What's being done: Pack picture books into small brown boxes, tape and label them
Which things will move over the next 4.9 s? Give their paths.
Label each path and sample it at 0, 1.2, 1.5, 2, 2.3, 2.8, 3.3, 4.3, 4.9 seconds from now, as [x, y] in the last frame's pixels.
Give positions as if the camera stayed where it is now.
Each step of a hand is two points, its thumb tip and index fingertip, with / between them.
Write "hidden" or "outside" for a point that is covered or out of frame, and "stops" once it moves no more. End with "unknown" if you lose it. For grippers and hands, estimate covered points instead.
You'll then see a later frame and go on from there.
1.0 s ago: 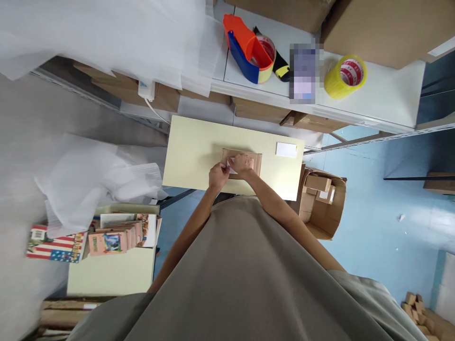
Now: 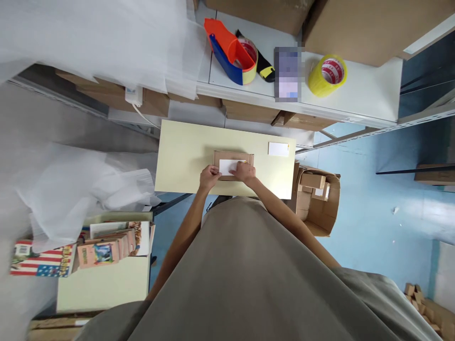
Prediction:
small brown box with white label: [234, 165] [253, 182] [252, 187] [268, 208] [279, 207] [307, 199] [303, 184] stops
left hand: [221, 174]/[219, 170] [247, 182]/[243, 179] [245, 193]/[244, 191] [265, 218]/[263, 213] [285, 216]/[284, 211] [337, 202]/[337, 194] [336, 199]/[335, 195] [273, 235]/[270, 228] [171, 253]/[178, 243]
right hand: [229, 171]/[237, 168] [279, 188]/[278, 186] [279, 198]/[276, 193] [298, 230]/[294, 224] [314, 229]/[308, 226] [346, 225]/[337, 221] [340, 216]/[332, 216] [286, 223]/[279, 215] [184, 235]/[186, 227]

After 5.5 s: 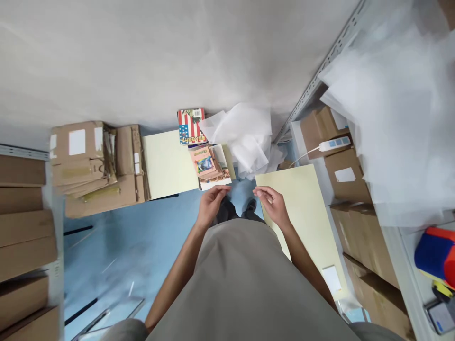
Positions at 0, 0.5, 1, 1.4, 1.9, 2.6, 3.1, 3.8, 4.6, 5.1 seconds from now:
small pink picture book: [203, 160] [202, 162] [209, 166] [210, 167] [239, 174] [321, 230] [318, 224] [324, 236] [319, 234] [322, 242]
left hand: [228, 189]/[230, 189] [195, 166]/[192, 161] [197, 169]/[195, 173] [197, 171]/[198, 177] [231, 179]/[231, 177] [324, 235]/[321, 224] [323, 235]/[315, 223] [322, 262]/[329, 256] [332, 249]/[321, 237] [324, 267]/[327, 255]
right hand: [258, 191]/[254, 190] [210, 168]/[210, 168] [212, 171]/[216, 172] [211, 172]/[213, 174] [239, 179]/[243, 185] [331, 256]/[324, 250] [327, 250]/[324, 243] [342, 259]/[335, 247] [347, 269]/[340, 253] [340, 268]/[331, 251]

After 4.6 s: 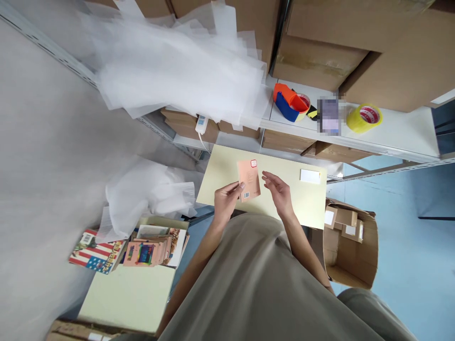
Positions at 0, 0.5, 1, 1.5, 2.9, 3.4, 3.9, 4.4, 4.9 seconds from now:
small pink picture book: [249, 179] [254, 181] [253, 185] [256, 190] [247, 189] [250, 191] [257, 183] [240, 186] [224, 171]
left hand: [244, 183]/[245, 182] [259, 195]/[257, 185] [245, 190]/[243, 183] [243, 195]/[240, 191] [231, 189]/[234, 193] [227, 185]/[234, 187] [258, 203]/[261, 199] [228, 187]/[230, 183] unknown
right hand: [266, 179]/[262, 174] [260, 185]/[255, 181] [265, 187]/[260, 183] [262, 193]/[260, 188] [257, 191]/[259, 194] [261, 186]/[256, 194] [252, 195]/[252, 188] [244, 188]/[245, 188] [221, 169]/[224, 172]

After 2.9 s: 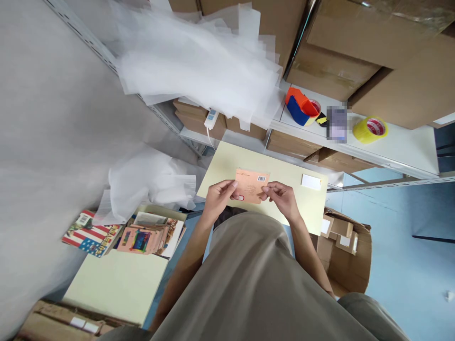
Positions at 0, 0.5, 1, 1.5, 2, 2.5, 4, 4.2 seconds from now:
small pink picture book: [251, 186] [253, 188] [261, 181] [243, 184] [227, 168] [225, 161] stops
white foam wrapping sheet: hidden hidden hidden hidden hidden hidden [177, 28] [192, 47]
left hand: [238, 181]/[239, 187] [235, 177]/[240, 181] [262, 198]/[266, 195] [232, 182]/[234, 178] unknown
right hand: [263, 186]/[263, 190] [267, 182]/[260, 190] [256, 190]/[256, 185] [248, 185]/[248, 185] [225, 165]/[228, 168] unknown

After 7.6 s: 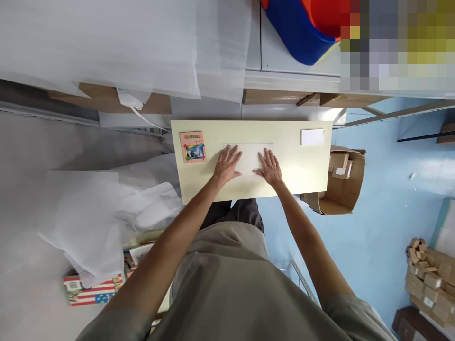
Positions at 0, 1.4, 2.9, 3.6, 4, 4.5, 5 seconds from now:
small pink picture book: [193, 146] [229, 158] [259, 162] stops
white foam wrapping sheet: [248, 161] [248, 161] [246, 162] [261, 160] stops
left hand: [243, 175]/[242, 152] [221, 162]/[221, 163] [226, 169]/[220, 167] [254, 166]/[253, 165] [270, 167]/[271, 167] [254, 167]/[251, 162] [255, 164]/[253, 164]
right hand: [253, 168]/[259, 153] [235, 163]/[236, 158] [268, 172]/[265, 163] [268, 169]/[266, 163] [273, 163]/[271, 168] [270, 164]/[271, 167] [273, 162]/[273, 163]

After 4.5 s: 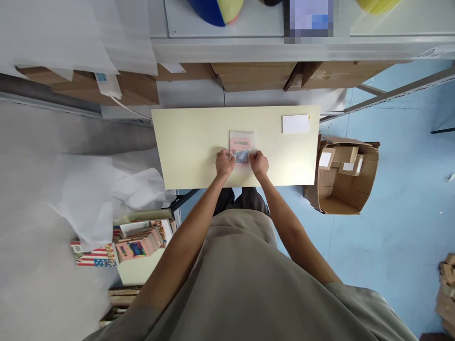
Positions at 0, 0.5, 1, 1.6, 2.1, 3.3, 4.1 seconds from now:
small pink picture book: [241, 151] [241, 151] [241, 154] [233, 154] [233, 154] [220, 151] [202, 158]
white foam wrapping sheet: [242, 152] [242, 152] [241, 153] [232, 152] [233, 152] [218, 149] [196, 156]
left hand: [232, 157]/[230, 151] [234, 154]/[233, 154] [239, 154]/[235, 157] [230, 157]/[229, 157] [227, 159]/[226, 154] [220, 156]/[221, 154] [191, 156]/[186, 164]
right hand: [251, 155]/[252, 158] [253, 152]/[254, 153] [245, 153]/[248, 153] [236, 163]/[237, 152] [240, 160]/[239, 158] [219, 162]/[217, 162] [209, 156]/[215, 155]

